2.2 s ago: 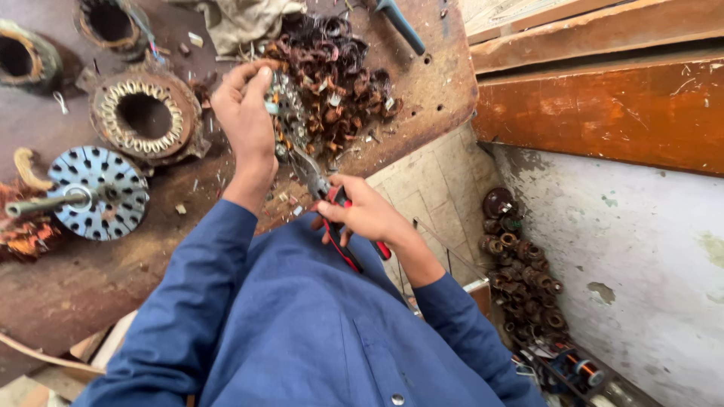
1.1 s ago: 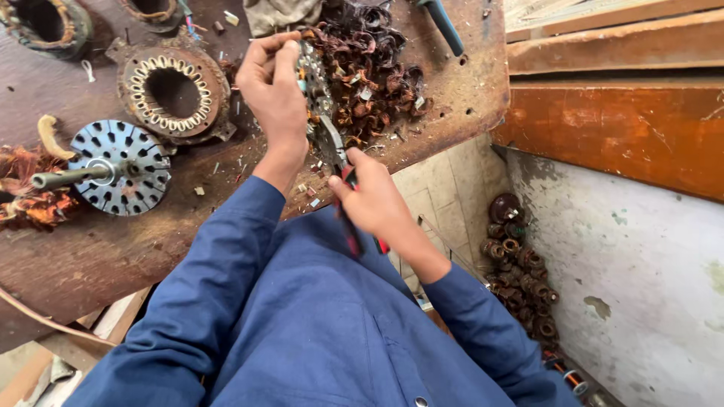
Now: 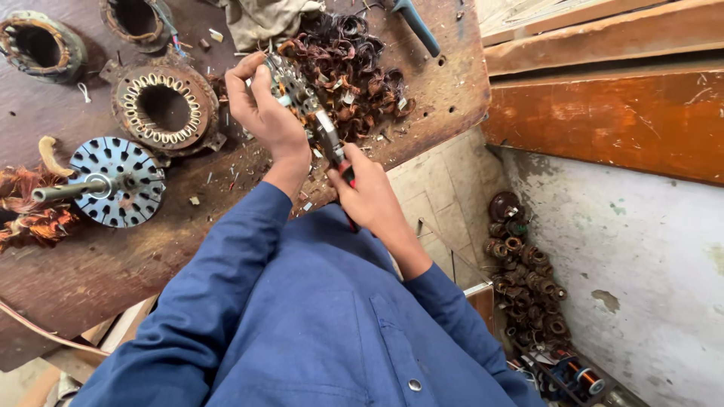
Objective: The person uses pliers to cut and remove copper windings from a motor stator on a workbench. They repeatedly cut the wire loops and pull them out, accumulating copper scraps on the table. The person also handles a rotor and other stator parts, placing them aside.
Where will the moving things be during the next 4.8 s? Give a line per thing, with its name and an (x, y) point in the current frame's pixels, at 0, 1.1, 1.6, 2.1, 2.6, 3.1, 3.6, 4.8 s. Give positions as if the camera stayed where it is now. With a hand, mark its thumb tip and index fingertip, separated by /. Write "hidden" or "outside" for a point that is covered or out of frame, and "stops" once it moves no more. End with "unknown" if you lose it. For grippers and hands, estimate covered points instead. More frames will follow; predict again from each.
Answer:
red and black handled pliers: (340, 165) (343, 192) (333, 177) (330, 166) (334, 160) (327, 175) (350, 168) (327, 182)
slotted fan stator with shaft and copper winding remnants: (290, 90) (306, 109) (300, 101) (300, 94) (305, 94) (298, 97) (290, 96) (312, 98)
left hand: (258, 68)/(264, 59) (291, 57)/(298, 50) (287, 42)/(298, 33) (286, 45)/(296, 37) (287, 42)/(297, 36) (262, 49)/(273, 39) (258, 53)/(266, 44) (301, 50)/(312, 40)
right hand: (331, 167)/(339, 157) (330, 194)/(329, 195) (328, 178)/(338, 166) (324, 175)/(335, 160) (335, 169)/(342, 144) (332, 168)/(309, 170) (345, 159)/(347, 161) (315, 169)/(307, 176)

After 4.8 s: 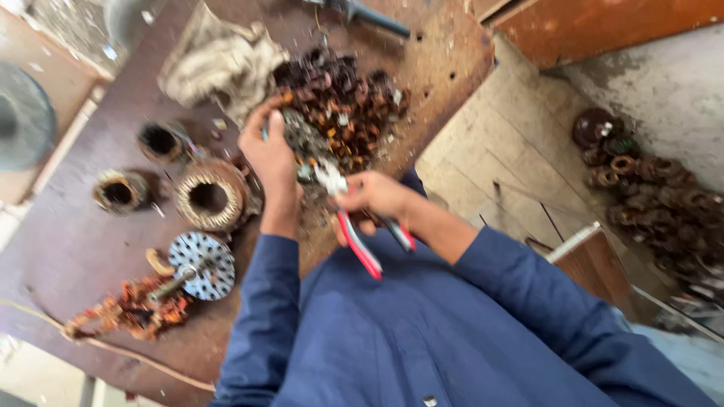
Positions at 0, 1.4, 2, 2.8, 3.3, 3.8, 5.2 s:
red and black handled pliers: (348, 203) (358, 173) (341, 157) (337, 196) (344, 177) (344, 200) (325, 191)
slotted fan stator with shaft and copper winding remnants: (303, 142) (306, 156) (277, 130) (278, 144) (282, 150) (280, 146) (277, 132)
left hand: (274, 112)/(279, 98) (258, 117)/(256, 111) (239, 105)/(238, 103) (246, 118)/(246, 115) (249, 119)/(250, 118) (249, 119)/(251, 116) (249, 102)/(252, 104)
right hand: (332, 199)/(331, 207) (359, 191)/(363, 167) (342, 174)/(332, 158) (348, 205)/(345, 199) (366, 189)/(354, 178) (355, 203)/(347, 197) (332, 217)/(318, 224)

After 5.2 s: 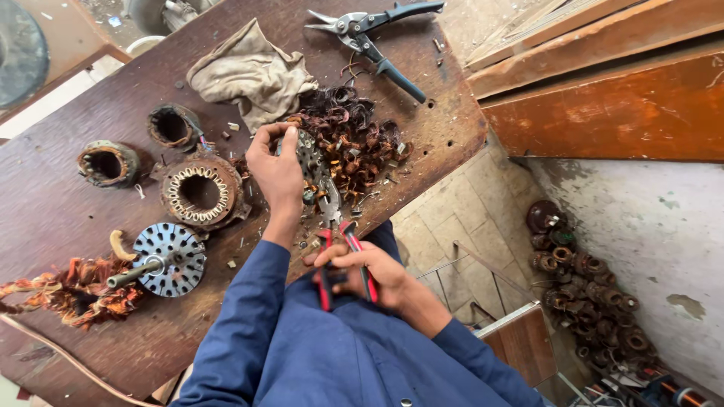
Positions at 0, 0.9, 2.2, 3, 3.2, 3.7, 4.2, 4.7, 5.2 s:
red and black handled pliers: (336, 233) (361, 219) (338, 225) (342, 233) (342, 232) (341, 241) (347, 240) (345, 233) (335, 198)
slotted fan stator with shaft and copper winding remnants: (307, 164) (306, 165) (307, 166) (301, 168) (301, 170) (299, 181) (302, 180) (297, 177) (291, 173)
left hand: (290, 130)/(291, 131) (285, 126)/(288, 126) (289, 129)/(292, 126) (280, 139)/(280, 133) (279, 146)/(287, 140) (281, 155)/(290, 139) (286, 159)/(294, 147) (285, 155)/(292, 145) (281, 155)/(281, 135)
right hand: (336, 260)/(319, 263) (375, 254)/(354, 255) (336, 249)/(352, 258) (344, 259)/(331, 258) (349, 264)/(330, 262) (362, 259)/(348, 268) (370, 251)/(359, 258) (366, 245)/(354, 251) (348, 215)/(334, 203)

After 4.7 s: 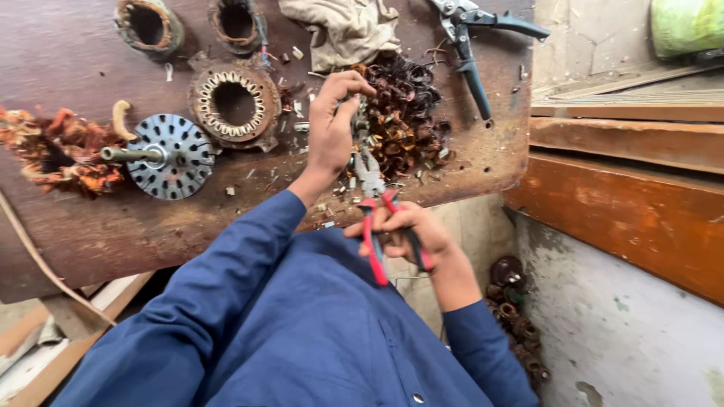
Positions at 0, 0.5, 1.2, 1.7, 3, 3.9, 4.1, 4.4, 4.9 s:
red and black handled pliers: (378, 205) (378, 169) (421, 136) (408, 136) stops
slotted fan stator with shaft and copper winding remnants: (356, 129) (355, 123) (376, 134) (354, 165) (337, 199) (343, 199) (340, 198) (333, 200) (329, 208)
left hand: (356, 102)/(368, 95) (354, 100)/(364, 80) (397, 163)/(364, 96) (366, 203)/(349, 144) (330, 197)/(334, 178) (334, 201)/(336, 182) (324, 189)/(326, 173) (310, 184)/(311, 166) (335, 210)/(330, 198)
right hand: (388, 225)/(374, 226) (380, 189)/(372, 171) (418, 147)/(435, 147) (370, 177)/(372, 156) (341, 204)/(354, 190) (348, 206)/(354, 203) (347, 210)/(353, 210) (354, 201)/(365, 188) (340, 198)/(341, 185)

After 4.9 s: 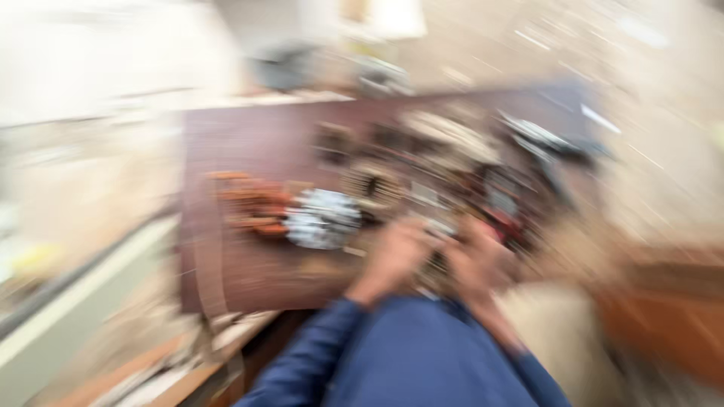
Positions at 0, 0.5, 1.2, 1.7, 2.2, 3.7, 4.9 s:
red and black handled pliers: (500, 215) (500, 215) (500, 215) (500, 215) (498, 207) (489, 254) (467, 264)
slotted fan stator with shaft and copper winding remnants: (434, 243) (433, 233) (438, 236) (426, 241) (427, 212) (438, 218) (452, 206)
left hand: (441, 244)/(435, 238) (424, 228)/(427, 218) (441, 245)/(436, 235) (419, 230)/(414, 218) (412, 215)/(402, 213) (459, 205)/(456, 183) (479, 191)/(471, 182)
right hand: (445, 235)/(448, 224) (434, 229)/(450, 228) (444, 241)/(451, 237) (472, 234)/(486, 234) (472, 243)/(507, 233) (503, 263)/(475, 254) (487, 276)/(456, 273)

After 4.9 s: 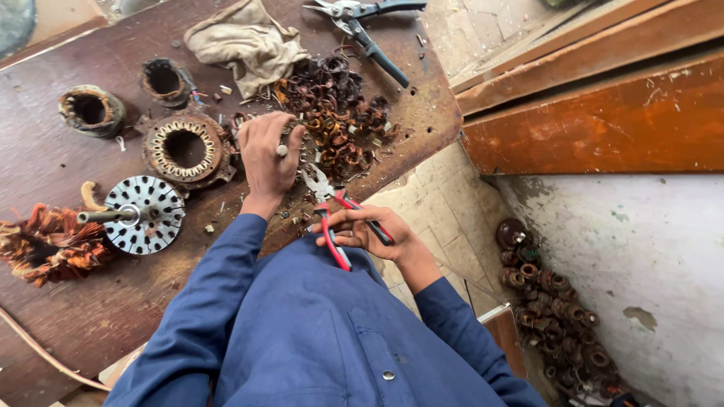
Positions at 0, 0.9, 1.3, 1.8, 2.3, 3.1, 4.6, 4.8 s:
red and black handled pliers: (331, 206) (339, 207) (330, 203) (326, 196) (336, 190) (331, 187) (354, 192) (344, 190)
slotted fan stator with shaft and copper winding remnants: (285, 156) (287, 165) (284, 163) (281, 166) (281, 162) (285, 166) (285, 172) (280, 168)
left hand: (302, 127)/(291, 119) (302, 136)/(290, 128) (298, 135)/(290, 126) (300, 139)/(292, 129) (299, 142)/(298, 117) (294, 158)/(307, 130) (285, 150)/(301, 134) (284, 148)/(303, 135)
right hand: (353, 208)/(326, 221) (344, 215)/(329, 213) (338, 219)/(321, 213) (338, 190)/(321, 203) (341, 214)/(335, 207) (338, 190)/(331, 198) (352, 220)/(351, 202) (349, 214)/(349, 199)

